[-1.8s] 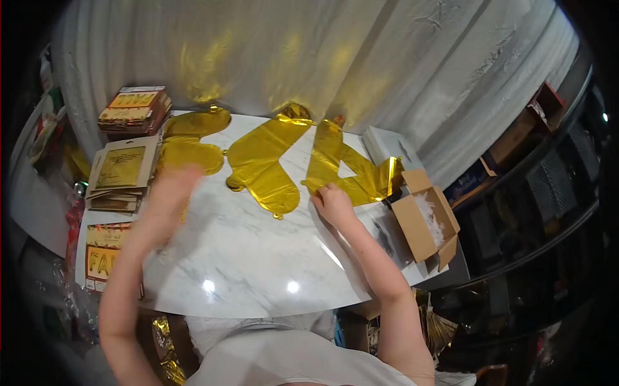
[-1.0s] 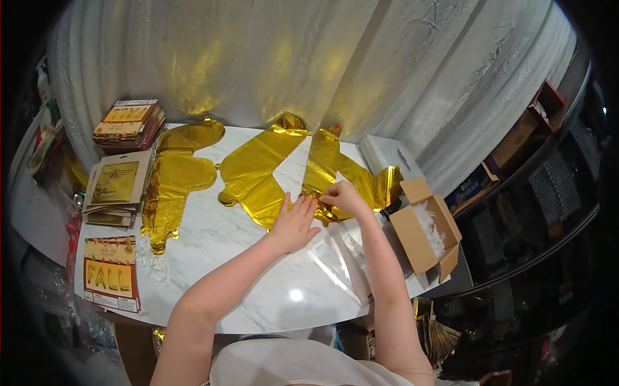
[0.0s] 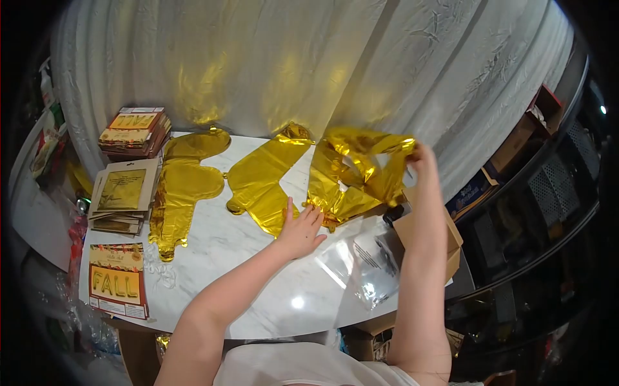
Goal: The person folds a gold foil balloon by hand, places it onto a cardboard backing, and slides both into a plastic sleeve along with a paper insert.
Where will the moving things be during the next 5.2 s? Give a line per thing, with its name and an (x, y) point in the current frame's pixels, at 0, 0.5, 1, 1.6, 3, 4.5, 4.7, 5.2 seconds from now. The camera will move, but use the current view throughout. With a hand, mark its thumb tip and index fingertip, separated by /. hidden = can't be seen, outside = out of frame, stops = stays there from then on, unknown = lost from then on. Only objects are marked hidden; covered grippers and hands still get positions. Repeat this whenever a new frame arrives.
gold foil letter A balloon: (363, 169) (465, 128) (346, 241) (315, 260) (272, 251) stops
left hand: (324, 237)/(320, 214) (324, 235)/(323, 210) (292, 231)/(296, 233) (298, 309)/(307, 287) (241, 251)/(241, 249) (231, 232)/(221, 199) (236, 228)/(227, 197) (242, 229)/(235, 207)
right hand: (411, 138)/(403, 137) (461, 132)/(459, 130) (279, 298)/(276, 274) (322, 262)/(335, 227) (242, 225)/(246, 220) (235, 202)/(241, 198) (237, 200)/(245, 196) (256, 179)/(257, 184)

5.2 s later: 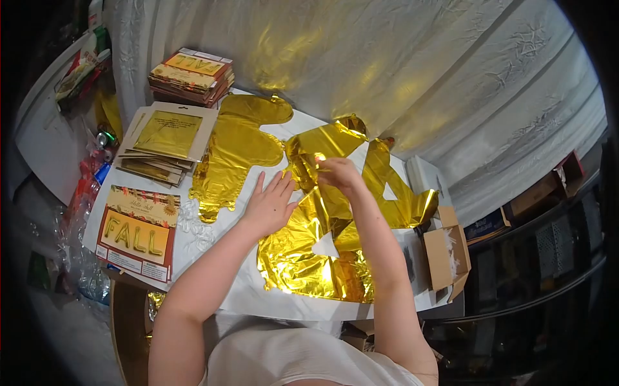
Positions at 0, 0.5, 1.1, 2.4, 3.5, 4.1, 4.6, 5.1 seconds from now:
gold foil letter L balloon: (319, 150) (381, 137) (463, 171) (397, 246) (309, 267) (288, 269) stops
right hand: (318, 160)/(317, 165) (436, 139)/(430, 137) (505, 165)/(500, 160) (492, 241)/(483, 230) (380, 276)/(392, 260) (285, 243)/(283, 232) (219, 211)/(222, 206) (216, 208)/(219, 204)

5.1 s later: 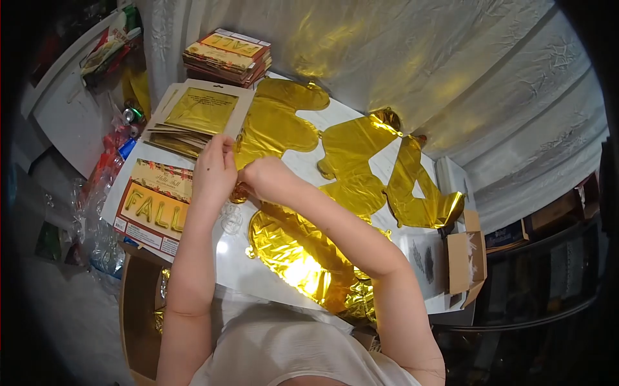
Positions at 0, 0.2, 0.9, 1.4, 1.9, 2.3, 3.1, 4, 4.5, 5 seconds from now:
gold foil letter F balloon: (271, 127) (271, 127) (289, 110) (450, 122) (378, 245) (326, 252) (334, 262) (326, 262) (320, 259) (327, 262)
left hand: (230, 152)/(228, 143) (226, 156)/(225, 149) (249, 188)/(245, 176) (253, 187)/(245, 176) (348, 214)/(350, 217) (304, 268)/(332, 240) (280, 237)/(281, 214) (257, 227)/(256, 205) (239, 222)/(240, 201) (294, 271)/(303, 248)
right hand: (246, 189)/(249, 186) (245, 185)/(253, 176) (338, 106)/(333, 114) (528, 156)/(523, 148) (330, 292)/(325, 279) (386, 236)/(386, 206) (391, 268)/(399, 246) (379, 274)/(383, 254) (372, 274)/(375, 253) (373, 273)/(374, 253)

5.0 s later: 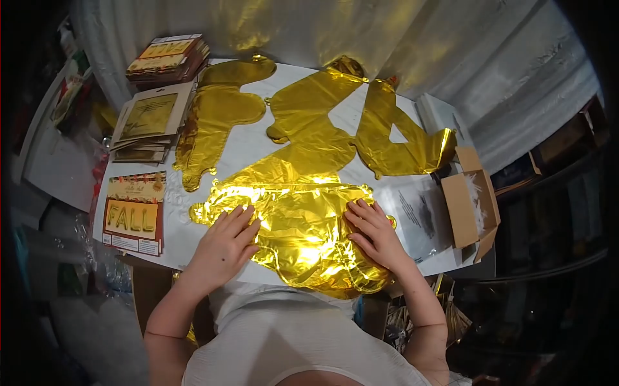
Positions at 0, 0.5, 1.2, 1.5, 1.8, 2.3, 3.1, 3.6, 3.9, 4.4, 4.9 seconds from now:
gold foil letter L balloon: (295, 227) (295, 227) (295, 227) (295, 227) (295, 227) (295, 227) (295, 227) (295, 227) (305, 222) (302, 211) (299, 208)
gold foil letter F balloon: (295, 236) (295, 236) (295, 236) (295, 236) (295, 236) (295, 236) (295, 236) (295, 236) (307, 232) (305, 218) (300, 214)
left hand: (253, 247)/(256, 222) (246, 250)/(245, 219) (243, 244)/(242, 214) (237, 242)/(237, 212) (232, 238)/(232, 209) (230, 238)/(231, 208) (234, 238)/(234, 208) (253, 225)/(264, 204) (257, 231)/(269, 212) stops
right hand: (351, 237)/(347, 213) (351, 236)/(345, 215) (353, 233)/(346, 214) (353, 233)/(347, 214) (353, 233)/(348, 214) (352, 233)/(346, 213) (360, 234)/(358, 207) (357, 291)/(357, 280) (371, 284)/(372, 278) (375, 221)/(374, 218) (357, 193)/(355, 185)

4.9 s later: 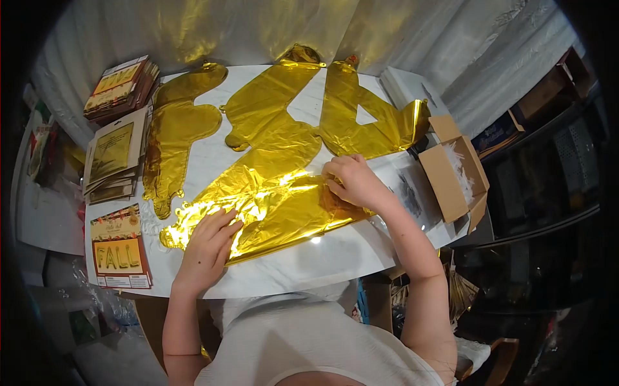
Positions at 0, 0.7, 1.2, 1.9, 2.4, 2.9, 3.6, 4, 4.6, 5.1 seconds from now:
gold foil letter A balloon: (271, 162) (271, 162) (271, 162) (271, 162) (271, 162) (272, 174) (257, 178) (265, 185) (252, 201) (256, 207)
gold foil letter F balloon: (277, 217) (277, 216) (275, 214) (275, 214) (275, 214) (275, 214) hidden hidden (263, 218) (263, 218)
left hand: (232, 246)/(238, 225) (242, 251)/(240, 224) (237, 248)/(239, 224) (285, 269)/(279, 228) stops
right hand: (329, 186)/(326, 178) (296, 250)/(296, 214) (294, 248)/(298, 214) (293, 248)/(301, 213) (328, 235)/(348, 198) (311, 176)/(310, 148) (301, 156)/(300, 145) (328, 187)/(321, 177) (297, 225)/(283, 197) (302, 233)/(283, 202)

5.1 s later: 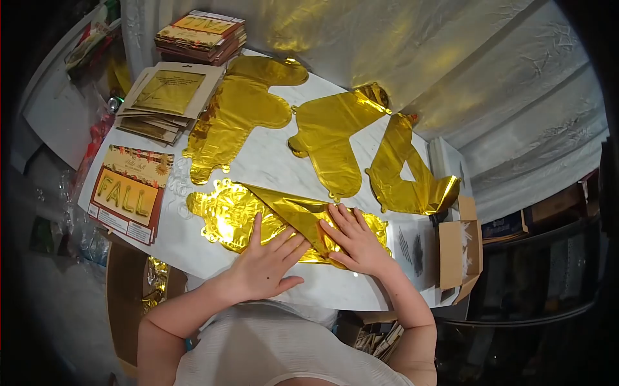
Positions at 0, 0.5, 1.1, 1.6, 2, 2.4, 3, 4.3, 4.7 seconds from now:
left hand: (302, 281)/(305, 243) (239, 239)/(232, 197) (237, 229)/(233, 188) (278, 236)/(286, 197) (279, 235)/(286, 195) (280, 235)/(286, 196) (280, 235)/(286, 196) (275, 222)/(283, 193) (251, 224)/(264, 191)

